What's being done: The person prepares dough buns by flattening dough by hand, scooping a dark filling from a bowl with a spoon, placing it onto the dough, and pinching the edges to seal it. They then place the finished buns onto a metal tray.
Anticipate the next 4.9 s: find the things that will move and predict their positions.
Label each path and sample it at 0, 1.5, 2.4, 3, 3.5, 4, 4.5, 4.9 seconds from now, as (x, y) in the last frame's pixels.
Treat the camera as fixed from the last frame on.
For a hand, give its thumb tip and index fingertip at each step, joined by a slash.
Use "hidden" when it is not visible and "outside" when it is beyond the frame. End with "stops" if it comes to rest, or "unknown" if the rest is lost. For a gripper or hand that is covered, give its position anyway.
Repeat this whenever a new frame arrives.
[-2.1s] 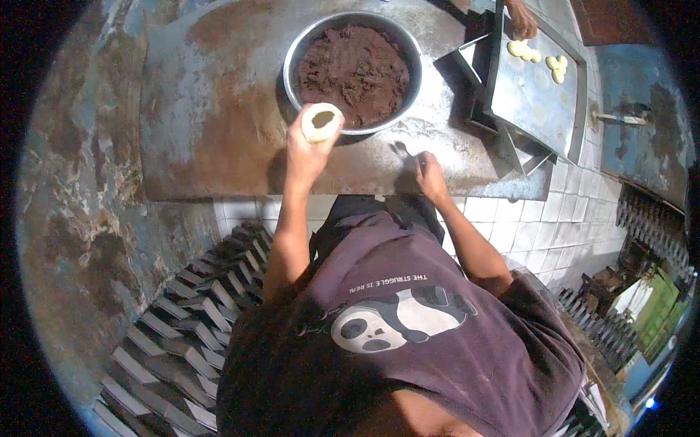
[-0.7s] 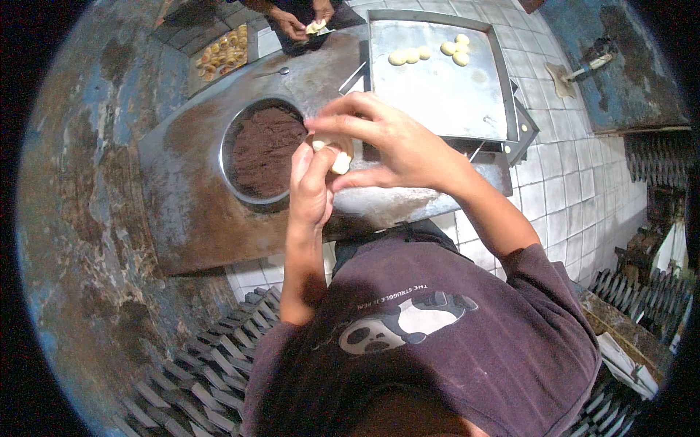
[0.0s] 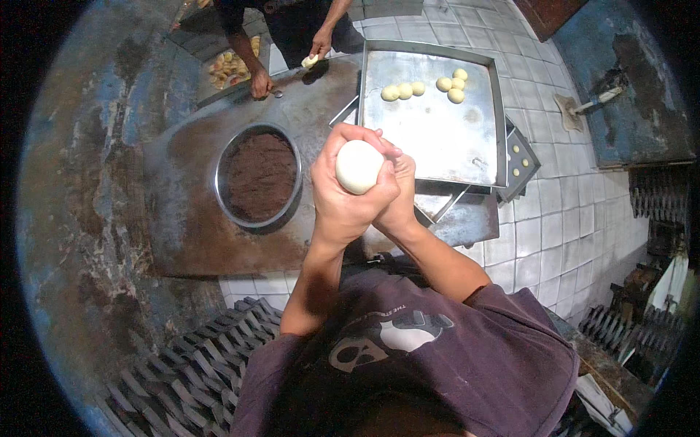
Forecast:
metal spoon: hidden hidden hidden hidden (291, 247) (291, 247) (285, 226) (253, 150)
pale dough ball: (359, 166) (390, 149) stops
pale dough ball: (418, 88) (418, 88) (399, 139) (252, 199) (205, 223) (244, 231) (206, 252) (210, 250)
left hand: (388, 168)/(375, 144) (301, 253)/(272, 234) (329, 194)/(326, 178) (231, 176)/(253, 184) (188, 204)/(202, 204) (257, 233)/(244, 213) (220, 247)/(216, 246) (226, 244)/(222, 245)
right hand: (359, 167)/(350, 149) (377, 140)/(379, 120) (406, 138)/(399, 138) (253, 170)/(261, 176) (197, 197)/(205, 198) (302, 226)/(318, 220) (306, 235)/(302, 223) (272, 145)/(266, 139)

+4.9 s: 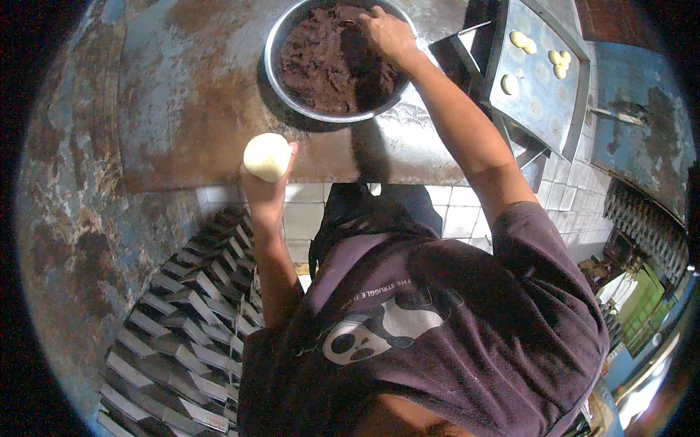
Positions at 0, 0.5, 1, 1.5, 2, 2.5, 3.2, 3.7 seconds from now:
metal spoon: (359, 22) (355, 72) (335, 108) (414, 148) stops
pale dough ball: (267, 156) (281, 135) (315, 110) (341, 120) (389, 132) (442, 130) (572, 124) (619, 153)
left hand: (292, 147)/(281, 147) (307, 135)/(294, 128) (336, 108)/(326, 94) (366, 126)/(353, 116) (391, 145)/(385, 112) (415, 128)/(419, 100) (560, 122)/(546, 89) (619, 160)/(627, 139)
right hand: (370, 26)/(358, 16) (374, 72)/(365, 75) (373, 139)/(350, 111) (403, 137)/(410, 120) (407, 139)/(398, 119) (453, 137)/(450, 115) (560, 128)/(550, 111) (601, 165)/(598, 143)

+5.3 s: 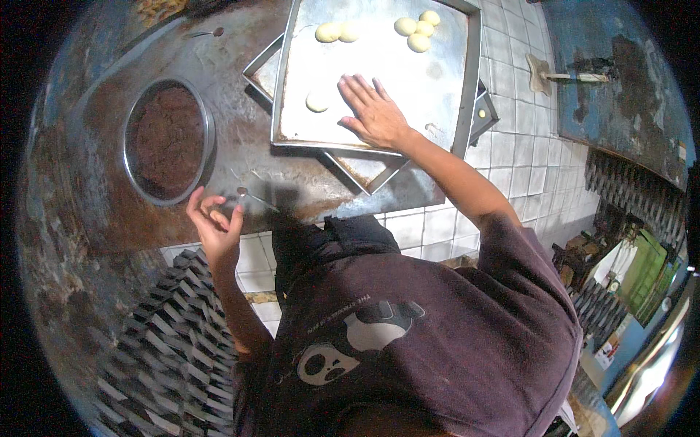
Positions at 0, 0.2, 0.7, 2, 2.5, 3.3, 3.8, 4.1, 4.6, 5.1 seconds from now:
metal spoon: (256, 198) (256, 198) (256, 198) (256, 198) (256, 198) (166, 101) (179, 131) (120, 203) (127, 218) (261, 202)
pale dough ball: (419, 43) (419, 43) (422, 53) (95, 255) (143, 219) (132, 228) (131, 221) (125, 218) (119, 225) (129, 228)
left hand: (238, 208)/(202, 187) (229, 222)/(194, 204) (228, 212)/(206, 190) (81, 219)/(102, 207) (166, 212)/(156, 195) (145, 223)/(142, 215) (144, 218)/(141, 212) (143, 213)/(134, 201) (135, 216)/(129, 207) (148, 221)/(141, 208)
right hand: (344, 120)/(345, 83) (377, 60)/(376, 46) (413, 46)/(416, 50) (78, 215)/(95, 204) (211, 179)/(231, 177) (177, 98)/(178, 91) (185, 128)/(181, 122) (130, 199)/(132, 193) (159, 224)/(134, 216) (217, 206)/(222, 187)

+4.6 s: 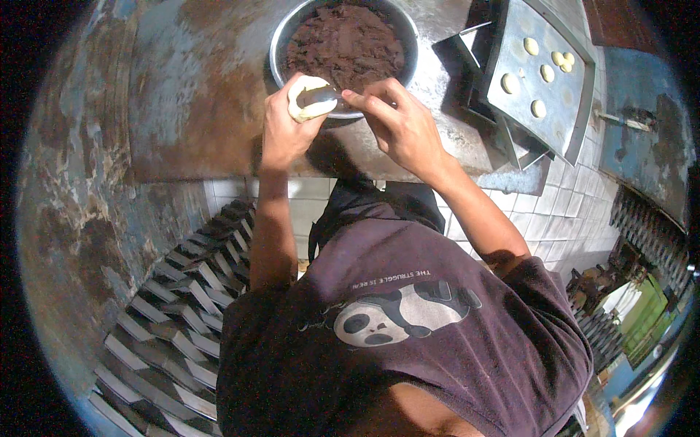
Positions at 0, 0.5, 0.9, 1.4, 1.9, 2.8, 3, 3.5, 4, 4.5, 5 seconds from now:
metal spoon: (331, 96) (424, 151) stops
pale dough ball: (312, 99) (334, 108) (380, 116) (401, 103) (519, 122) (629, 150) (625, 153) (599, 138) (580, 131) (561, 134) (559, 131)
left hand: (332, 102)/(321, 89) (355, 114)/(346, 96) (386, 137)/(387, 101) (381, 99)/(391, 80) (481, 93)/(481, 86) (623, 153)/(631, 123) (621, 154)/(630, 122) (586, 135)/(596, 120) (549, 130)/(550, 131) (344, 167)/(339, 168) (356, 272)/(355, 275)
right hand: (375, 123)/(351, 97) (410, 136)/(416, 119) (387, 121)/(387, 97) (395, 127)/(395, 80) (500, 140)/(516, 85) (606, 143)/(604, 131) (605, 148)/(602, 133) (594, 140)/(595, 128) (578, 132)/(577, 124) (541, 132)/(549, 107) (541, 112)/(547, 93)

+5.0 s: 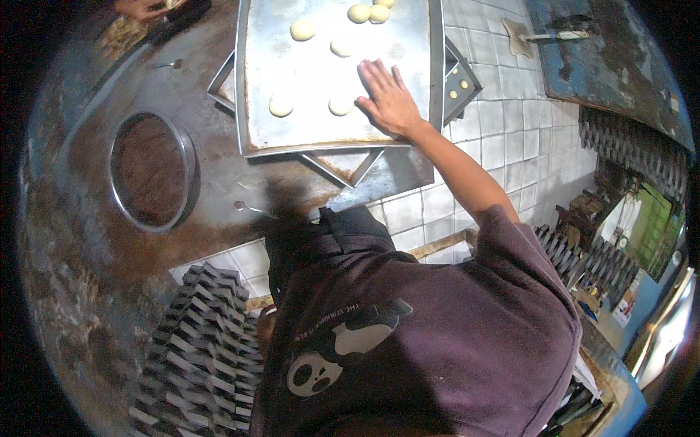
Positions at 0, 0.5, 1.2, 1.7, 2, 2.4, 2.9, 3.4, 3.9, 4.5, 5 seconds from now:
metal spoon: (253, 209) (253, 209) (253, 209) (253, 209) (253, 209) (253, 209) (253, 209) (173, 174) (156, 139) (121, 249) (239, 208)
pale dough ball: (302, 29) (300, 29) (138, 218) (111, 277) (106, 275) (105, 272) (152, 245) (144, 255) (133, 265) (125, 247) (133, 249)
left hand: (267, 317)/(269, 319) (238, 302)/(236, 302) (105, 215)/(136, 206) (87, 266)/(94, 251) (85, 271)/(91, 258) (84, 257)/(95, 250) (164, 246)/(141, 232) (153, 255)/(143, 247) (141, 268)/(133, 253) (135, 245)/(122, 238) (141, 245)/(136, 238)
right hand: (364, 97)/(366, 68) (302, 35)/(303, 26) (134, 230)/(142, 206) (84, 264)/(97, 260) (83, 263)/(92, 254) (78, 264)/(92, 255) (203, 195)/(221, 191) (183, 177)/(178, 168) (163, 135)/(163, 131) (141, 247)/(125, 246) (243, 211)/(243, 201)

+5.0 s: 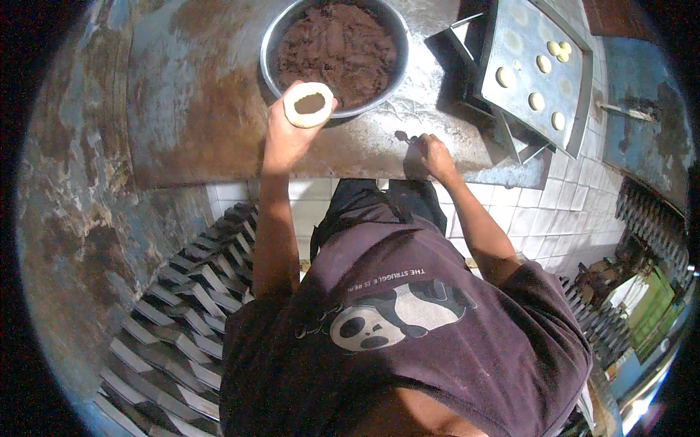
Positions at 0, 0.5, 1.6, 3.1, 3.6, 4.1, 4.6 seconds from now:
pale dough ball: (308, 105) (355, 111) (372, 97) (578, 89) (565, 84) stops
left hand: (335, 104)/(322, 96) (374, 129)/(371, 96) (361, 87)/(369, 71) (572, 97)/(579, 60) (527, 122)/(533, 97) (523, 128)/(531, 109) (543, 76)/(535, 69)
right hand: (414, 143)/(416, 134) (363, 124)/(368, 95) (374, 121)/(359, 66) (572, 90)/(573, 84) (574, 74)/(561, 68) (560, 65)/(564, 54) (560, 60)/(552, 55)

